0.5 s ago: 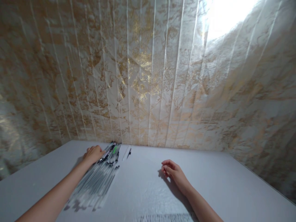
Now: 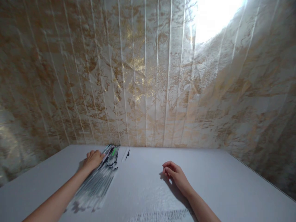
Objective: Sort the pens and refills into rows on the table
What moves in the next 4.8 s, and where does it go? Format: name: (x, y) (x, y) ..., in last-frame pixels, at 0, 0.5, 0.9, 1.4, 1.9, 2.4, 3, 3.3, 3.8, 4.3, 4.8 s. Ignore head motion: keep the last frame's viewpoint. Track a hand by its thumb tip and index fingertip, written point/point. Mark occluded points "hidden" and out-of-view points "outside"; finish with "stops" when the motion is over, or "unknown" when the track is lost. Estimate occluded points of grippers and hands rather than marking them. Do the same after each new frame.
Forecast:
right hand: (164, 167)/(163, 168) (163, 168)/(163, 169) (161, 156)/(159, 163) (159, 158)/(163, 169) (160, 160)/(166, 170) (160, 160)/(166, 169) (160, 159)/(167, 169) (161, 159)/(166, 169) (161, 159)/(164, 168) (163, 156)/(165, 162) (158, 159)/(156, 159)

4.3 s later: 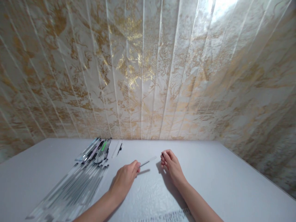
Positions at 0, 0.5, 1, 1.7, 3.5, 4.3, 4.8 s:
clear pen with black ink: (146, 163) (146, 160) (150, 166) (153, 159) (124, 153) (119, 152) (120, 151)
small black pen cap: (163, 154) hidden hidden hidden hidden hidden (121, 141)
left hand: (138, 164)/(138, 174) (135, 165)/(141, 164) (143, 170)/(141, 173) (126, 177)/(127, 180) (120, 146)/(119, 144) (115, 151)/(118, 147) (116, 149)/(118, 145)
right hand: (162, 152)/(163, 158) (156, 156)/(153, 155) (157, 155)/(155, 158) (162, 152)/(160, 155) (133, 146)/(133, 145) (124, 147)/(123, 148) (130, 146)/(125, 140)

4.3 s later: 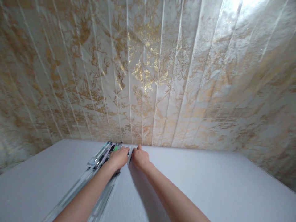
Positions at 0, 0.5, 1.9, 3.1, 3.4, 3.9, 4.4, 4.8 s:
left hand: (126, 156)/(129, 153) (128, 154)/(129, 150) (127, 152)/(130, 146) unknown
right hand: (135, 153)/(134, 153) (141, 152)/(136, 145) (134, 145)/(133, 146) (140, 150)/(138, 148) (139, 152)/(134, 148) (138, 154)/(136, 148) (137, 152)/(135, 147) (136, 152)/(134, 147)

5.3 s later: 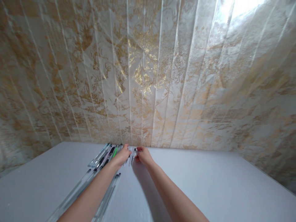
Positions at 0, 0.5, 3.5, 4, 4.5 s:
left hand: (131, 151)/(130, 145) (102, 154)/(98, 154) (157, 179)/(157, 181) (156, 175)/(156, 178) (155, 175)/(154, 175)
right hand: (137, 155)/(135, 149) (172, 170)/(168, 166) unknown

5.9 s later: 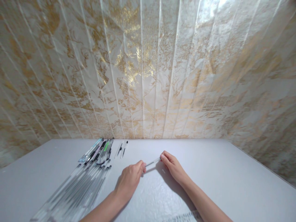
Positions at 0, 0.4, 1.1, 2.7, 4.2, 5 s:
clear pen with black ink: (153, 162) (152, 164) (149, 161) (132, 148) (128, 150) (128, 150)
left hand: (144, 163)/(145, 174) (144, 170)/(147, 171) (146, 166)/(147, 167) (132, 154)/(129, 155) (124, 141)/(123, 137) (125, 143)/(122, 139)
right hand: (161, 155)/(163, 163) (160, 155)/(166, 166) (157, 155)/(155, 157) (136, 143)/(135, 147) (135, 148)/(132, 147) (135, 149)/(130, 144)

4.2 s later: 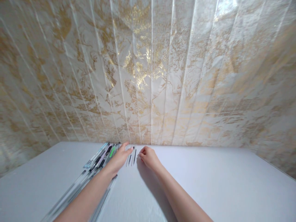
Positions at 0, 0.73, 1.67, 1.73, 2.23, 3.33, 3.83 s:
right hand: (142, 155)/(140, 154) (143, 156)/(137, 150) (132, 157)/(131, 155) (131, 158)/(131, 156) (132, 158)/(132, 158) (141, 155)/(139, 154) (141, 156)/(137, 152)

